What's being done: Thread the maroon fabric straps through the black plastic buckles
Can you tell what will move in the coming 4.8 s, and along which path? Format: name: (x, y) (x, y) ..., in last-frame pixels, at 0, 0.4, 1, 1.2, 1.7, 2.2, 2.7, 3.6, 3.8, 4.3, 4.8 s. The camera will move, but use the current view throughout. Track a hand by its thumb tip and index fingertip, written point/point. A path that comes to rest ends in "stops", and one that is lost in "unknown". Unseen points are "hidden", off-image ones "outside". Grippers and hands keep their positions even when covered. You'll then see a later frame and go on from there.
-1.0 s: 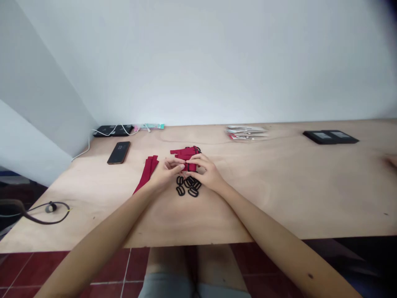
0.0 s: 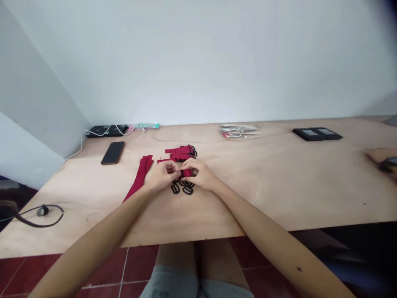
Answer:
maroon fabric strap: (185, 171) (186, 169) (187, 166) (187, 165) (192, 163) (182, 164) (183, 158) (172, 156) (179, 161) (191, 166) (199, 156)
black plastic buckle: (182, 173) (182, 170) (182, 167) (182, 166) (178, 166) (170, 167) (169, 162) (169, 156) (177, 163) hidden hidden
left hand: (184, 173)/(177, 173) (182, 169)/(179, 168) (187, 173)/(184, 162) (186, 172)/(185, 163) (184, 171)/(184, 160) (179, 168)/(178, 162) (177, 164)/(175, 158) (167, 153)/(167, 153) (176, 160)/(176, 156) (175, 156)/(171, 149) (190, 182)/(191, 171)
right hand: (182, 178)/(183, 173) (182, 175)/(182, 168) (184, 171)/(185, 166) (186, 170)/(186, 164) (186, 169)/(185, 160) (189, 164)/(189, 156) (196, 156)/(195, 150) (188, 173)/(185, 170) (191, 161)/(188, 169) (199, 168)/(204, 171) (205, 159)/(209, 163)

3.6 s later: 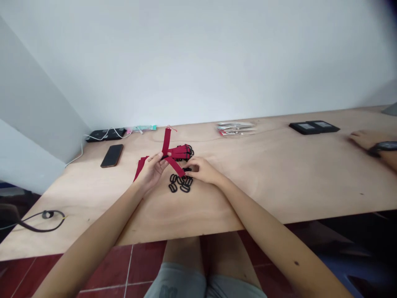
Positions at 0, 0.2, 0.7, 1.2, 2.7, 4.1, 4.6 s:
maroon fabric strap: (168, 156) (174, 161) (187, 164) (194, 155) hidden hidden hidden
maroon fabric strap: hidden hidden hidden (163, 161) (169, 161) (181, 166) (182, 165)
black plastic buckle: (165, 156) (173, 162) hidden hidden hidden hidden hidden
black plastic buckle: hidden hidden hidden hidden (188, 159) (180, 166) (179, 165)
left hand: (163, 153)/(164, 153) (171, 160)/(172, 156) (170, 156)/(167, 149) (186, 180)/(187, 170) (158, 166)/(163, 164) (179, 164)/(179, 159) (179, 164)/(179, 161)
right hand: (185, 172)/(182, 169) (186, 160)/(185, 168) (193, 166)/(199, 169) (200, 157)/(204, 161) (188, 162)/(186, 158) (182, 170)/(178, 164) (183, 168)/(179, 162)

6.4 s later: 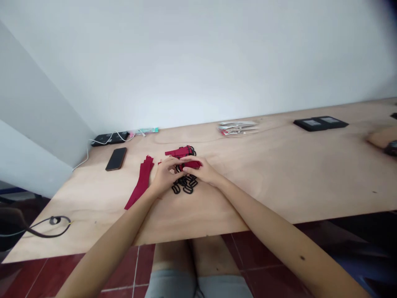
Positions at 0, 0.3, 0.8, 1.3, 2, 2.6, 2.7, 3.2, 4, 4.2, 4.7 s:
maroon fabric strap: (192, 165) (185, 161) (179, 157) (173, 158) (196, 155) (195, 169) (195, 174) (153, 166) hidden hidden hidden
black plastic buckle: (179, 167) (172, 164) (166, 159) (168, 155) hidden hidden hidden hidden hidden hidden hidden
left hand: (186, 170)/(185, 163) (179, 165)/(177, 160) (174, 159)/(171, 154) (166, 153)/(167, 154) (188, 172)/(187, 166) (192, 169)/(192, 166) (193, 170)/(190, 168) (156, 156)/(155, 154) (173, 163)/(173, 161) (173, 165)/(173, 162) (175, 163)/(176, 164)
right hand: (183, 169)/(180, 161) (189, 163)/(187, 156) (192, 160)/(190, 154) (188, 169)/(184, 169) (200, 148)/(199, 151) (187, 160)/(191, 157) (185, 163)/(191, 159) (193, 155)/(196, 164) (187, 167)/(188, 175) (187, 167)/(185, 172) (187, 167)/(182, 158)

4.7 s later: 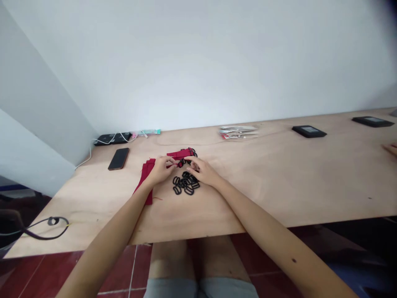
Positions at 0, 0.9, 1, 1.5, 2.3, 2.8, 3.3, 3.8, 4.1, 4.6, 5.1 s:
maroon fabric strap: (174, 164) (179, 164) (180, 166) (187, 167) (190, 168) (190, 167) (188, 163) (195, 166) (188, 163) (173, 157) (179, 159)
black plastic buckle: (181, 164) (187, 163) (186, 165) (185, 167) (184, 167) (184, 167) (182, 164) (179, 168) (172, 167) (168, 154) (176, 159)
left hand: (176, 164)/(177, 165) (181, 166)/(180, 163) (183, 166)/(183, 165) (184, 168)/(183, 163) (184, 166)/(182, 165) (186, 169)/(186, 164) (185, 169)/(184, 162) (185, 171)/(187, 162) (180, 169)/(181, 163) (168, 155)/(167, 153) (175, 161)/(175, 158)
right hand: (188, 169)/(183, 160) (184, 169)/(187, 161) (183, 171)/(187, 163) (183, 173)/(186, 166) (184, 172)/(186, 165) (184, 172)/(186, 167) (186, 167)/(185, 161) (183, 171)/(181, 164) (188, 164)/(190, 158) (189, 164)/(191, 161) (193, 158)/(188, 167)

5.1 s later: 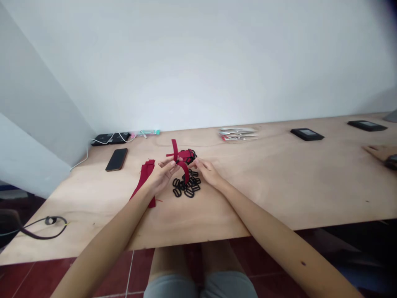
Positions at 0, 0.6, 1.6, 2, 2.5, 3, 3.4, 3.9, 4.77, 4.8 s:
maroon fabric strap: (180, 161) (195, 165) (178, 162) (140, 171) hidden hidden hidden hidden hidden hidden
left hand: (176, 163)/(176, 159) (176, 161)/(175, 156) (176, 159)/(176, 166) (147, 163)/(146, 165) (164, 165)/(161, 168) (183, 176)/(177, 186) (184, 174)/(177, 183) (183, 173)/(175, 182) (178, 162)/(178, 161) (179, 163)/(178, 162)
right hand: (194, 160)/(188, 169) (203, 165)/(208, 170) (190, 164)/(191, 172) (185, 172)/(183, 175) (190, 165)/(187, 166) (189, 164)/(190, 163) (189, 164)/(190, 163) (192, 165)/(188, 158) (186, 169)/(186, 164) (186, 169)/(186, 164)

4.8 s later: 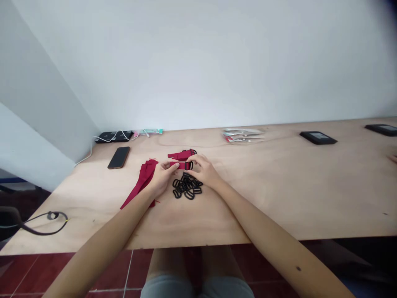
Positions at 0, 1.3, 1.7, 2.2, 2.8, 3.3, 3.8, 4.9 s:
maroon fabric strap: (181, 166) (187, 170) (187, 171) (185, 168) (188, 167) (192, 162) (193, 164) (184, 162)
black plastic buckle: (187, 166) (183, 170) (184, 171) (181, 167) (184, 168) (182, 168) (177, 168) (170, 166)
left hand: (180, 163)/(179, 162) (184, 169)/(184, 167) (184, 171)/(185, 168) (182, 168)/(182, 164) (190, 174)/(187, 164) (188, 172)/(187, 163) (185, 171)/(184, 163) (178, 166)/(178, 162)
right hand: (187, 170)/(186, 164) (184, 174)/(185, 169) (185, 175)/(185, 170) (186, 171)/(182, 166) (191, 167)/(183, 163) (190, 158)/(186, 167) (183, 168)/(182, 162) (194, 161)/(191, 157)

